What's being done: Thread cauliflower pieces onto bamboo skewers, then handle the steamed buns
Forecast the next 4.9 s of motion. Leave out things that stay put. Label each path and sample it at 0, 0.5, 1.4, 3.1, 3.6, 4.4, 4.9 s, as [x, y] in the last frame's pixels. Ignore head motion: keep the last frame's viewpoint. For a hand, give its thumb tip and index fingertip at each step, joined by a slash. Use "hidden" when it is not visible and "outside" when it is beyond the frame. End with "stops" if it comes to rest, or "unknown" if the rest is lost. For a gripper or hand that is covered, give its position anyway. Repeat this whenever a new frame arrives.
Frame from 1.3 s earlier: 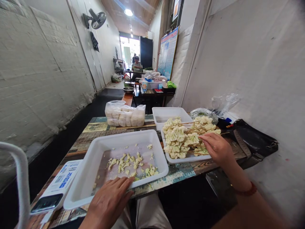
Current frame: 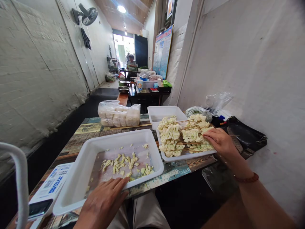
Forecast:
nearly empty white plastic tray: [166, 114] [166, 114] [166, 114] hidden [142, 92] [126, 129] [119, 128]
cauliflower skewer: [192, 135] [189, 136] [185, 137] hidden hidden hidden hidden
left hand: [126, 190]/[128, 181] [126, 191]/[127, 180] [121, 193]/[128, 182] [126, 195]/[132, 188] [100, 183]/[105, 164] [90, 163]/[97, 151] [86, 163]/[90, 150]
right hand: [206, 136]/[203, 138] [200, 135]/[198, 137] [197, 136]/[192, 131] unknown

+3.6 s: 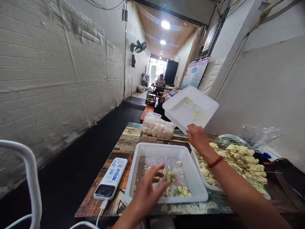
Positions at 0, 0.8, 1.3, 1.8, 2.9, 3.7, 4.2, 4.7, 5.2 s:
nearly empty white plastic tray: [191, 110] [176, 139] [171, 137] [181, 138] [196, 128] [197, 127] [192, 132] [179, 142] [188, 150]
left hand: [164, 183]/[165, 166] [157, 162]/[156, 153] [151, 160]/[151, 150] [150, 164]/[148, 152] [148, 176]/[152, 171] [149, 179]/[153, 171] [145, 166]/[143, 154] [160, 155]/[159, 146] [166, 158]/[164, 150]
right hand: [190, 131]/[188, 132] [193, 176]/[187, 177] [194, 159]/[192, 147] [195, 158]/[194, 153] [208, 161]/[209, 154] [211, 154]/[212, 150] [210, 157]/[209, 154] [199, 153]/[197, 150] [181, 124]/[173, 117]

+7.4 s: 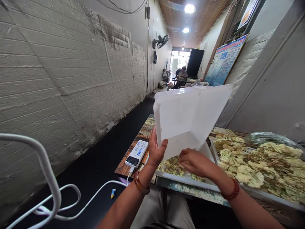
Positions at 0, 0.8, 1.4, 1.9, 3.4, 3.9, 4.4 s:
nearly empty white plastic tray: [188, 121] [181, 121] [176, 125] [168, 122] [218, 124] [216, 130] [216, 130]
left hand: [166, 139]/[160, 131] [165, 139]/[163, 132] [161, 136]/[159, 131] [159, 135]/[155, 130] [168, 168]/[170, 161] [170, 173]/[167, 168] [165, 175]/[168, 164]
right hand: [181, 160]/[179, 165] [174, 147]/[165, 143] [190, 150]/[183, 150] [205, 145]/[203, 135] [221, 120]/[226, 129] unknown

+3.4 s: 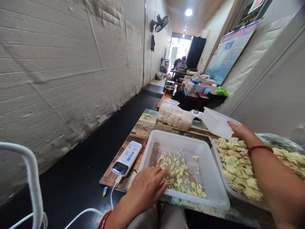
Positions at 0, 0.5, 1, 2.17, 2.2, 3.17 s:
nearly empty white plastic tray: [220, 123] [217, 130] stops
left hand: [165, 184]/[168, 173] [168, 193]/[164, 183] [163, 198]/[166, 182] [143, 210]/[148, 191] [143, 217]/[148, 198] unknown

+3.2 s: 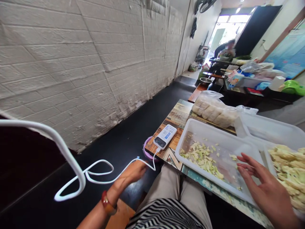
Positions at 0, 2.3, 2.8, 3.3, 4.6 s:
white power bank: [165, 137] outside outside outside [124, 203]

